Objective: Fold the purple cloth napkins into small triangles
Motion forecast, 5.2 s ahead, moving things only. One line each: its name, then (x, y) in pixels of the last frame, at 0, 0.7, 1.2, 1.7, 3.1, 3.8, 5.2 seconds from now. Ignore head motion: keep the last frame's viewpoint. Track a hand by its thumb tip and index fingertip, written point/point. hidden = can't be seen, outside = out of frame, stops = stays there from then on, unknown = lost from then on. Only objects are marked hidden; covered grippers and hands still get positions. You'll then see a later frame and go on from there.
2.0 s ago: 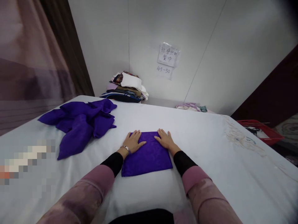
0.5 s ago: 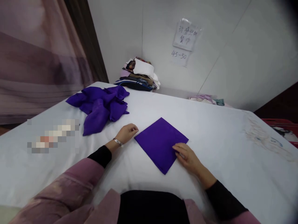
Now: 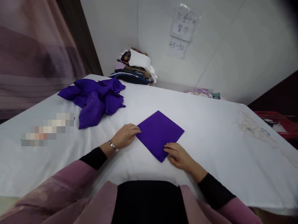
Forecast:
purple cloth napkin: (160, 135) (158, 131) (158, 128) (157, 125) (155, 126) (156, 127) (161, 123)
left hand: (137, 136)/(144, 135) (153, 145)/(154, 146) (149, 138)/(151, 128) (142, 128)/(141, 120) (130, 131)/(134, 125) (132, 132)/(133, 133) (162, 127)/(161, 119)
right hand: (170, 156)/(164, 150) (167, 153)/(162, 146) (166, 131)/(166, 132) (164, 120)/(162, 120) (164, 120)/(163, 114) (164, 120)/(163, 114) (166, 120)/(167, 112)

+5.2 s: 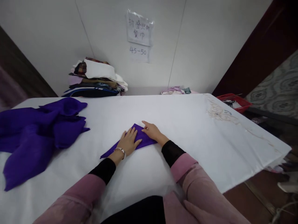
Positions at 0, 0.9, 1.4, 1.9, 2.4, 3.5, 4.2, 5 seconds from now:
right hand: (144, 130)/(142, 122) (165, 139)/(161, 129) (166, 141)/(163, 130) (166, 140)/(163, 130) (166, 140)/(162, 130) (149, 153)/(149, 138) (165, 141)/(164, 140) (166, 139)/(166, 142)

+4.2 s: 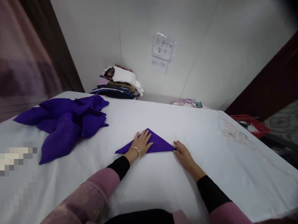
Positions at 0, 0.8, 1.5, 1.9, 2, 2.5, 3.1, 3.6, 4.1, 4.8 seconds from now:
purple cloth napkin: (153, 142) (153, 142) (151, 137) (153, 140) (153, 140) (142, 140) stops
left hand: (152, 142)/(151, 134) (152, 142)/(150, 135) (148, 143)/(150, 134) (152, 141)/(150, 133) (152, 141)/(150, 133) (161, 143)/(164, 139) (168, 146)/(169, 145) (168, 143)/(168, 144) stops
right hand: (175, 151)/(173, 148) (176, 148)/(175, 151) (144, 158)/(148, 140) (172, 147)/(173, 138) (178, 146)/(178, 140) (176, 149)/(175, 148) (176, 149)/(175, 149) (176, 148)/(175, 148) (176, 147)/(176, 149) (174, 147)/(174, 143)

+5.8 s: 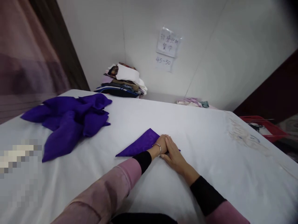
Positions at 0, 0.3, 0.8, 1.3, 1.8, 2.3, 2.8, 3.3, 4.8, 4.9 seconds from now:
purple cloth napkin: (146, 142) (143, 143) (148, 146) (150, 146) (150, 145) (151, 146) (147, 147) (147, 147) (150, 152) (149, 153)
right hand: (162, 154)/(166, 137) (162, 156)/(164, 141) (163, 157)/(165, 143) (163, 157)/(166, 143) (163, 157)/(167, 144) (164, 157)/(168, 144) (144, 156)/(149, 139) (146, 153)/(152, 139) (136, 180)/(133, 166) (137, 181)/(133, 170)

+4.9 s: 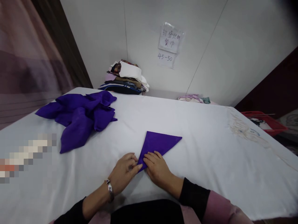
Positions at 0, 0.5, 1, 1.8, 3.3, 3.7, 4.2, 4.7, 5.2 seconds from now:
purple cloth napkin: (156, 144) (157, 152) (162, 150) stops
left hand: (140, 163)/(135, 171) (146, 151)/(149, 150) (148, 147)/(150, 142) (148, 145)/(150, 141) (147, 142)/(147, 139) (145, 141)/(146, 139) (138, 139)/(140, 138) (143, 146)/(143, 145) (144, 143)/(143, 146)
right hand: (146, 169)/(141, 159) (154, 172)/(147, 172) (171, 147)/(169, 146) (174, 138)/(175, 141) (176, 140)/(176, 134) (176, 139)/(175, 136) (176, 140)/(176, 138) stops

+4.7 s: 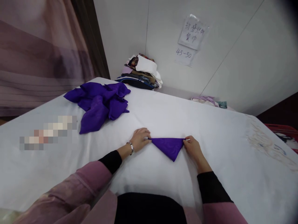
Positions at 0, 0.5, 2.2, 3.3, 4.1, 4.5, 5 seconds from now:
purple cloth napkin: (169, 147) (169, 146) (170, 143) (162, 148) stops
left hand: (151, 140)/(151, 140) (151, 138)/(150, 141) (167, 153)/(172, 143) (155, 148)/(153, 135) (145, 139)/(148, 138) (147, 139)/(147, 139) (148, 140)/(147, 142)
right hand: (184, 141)/(184, 139) (184, 140)/(183, 140) (149, 148)/(152, 134) (167, 138)/(170, 130) unknown

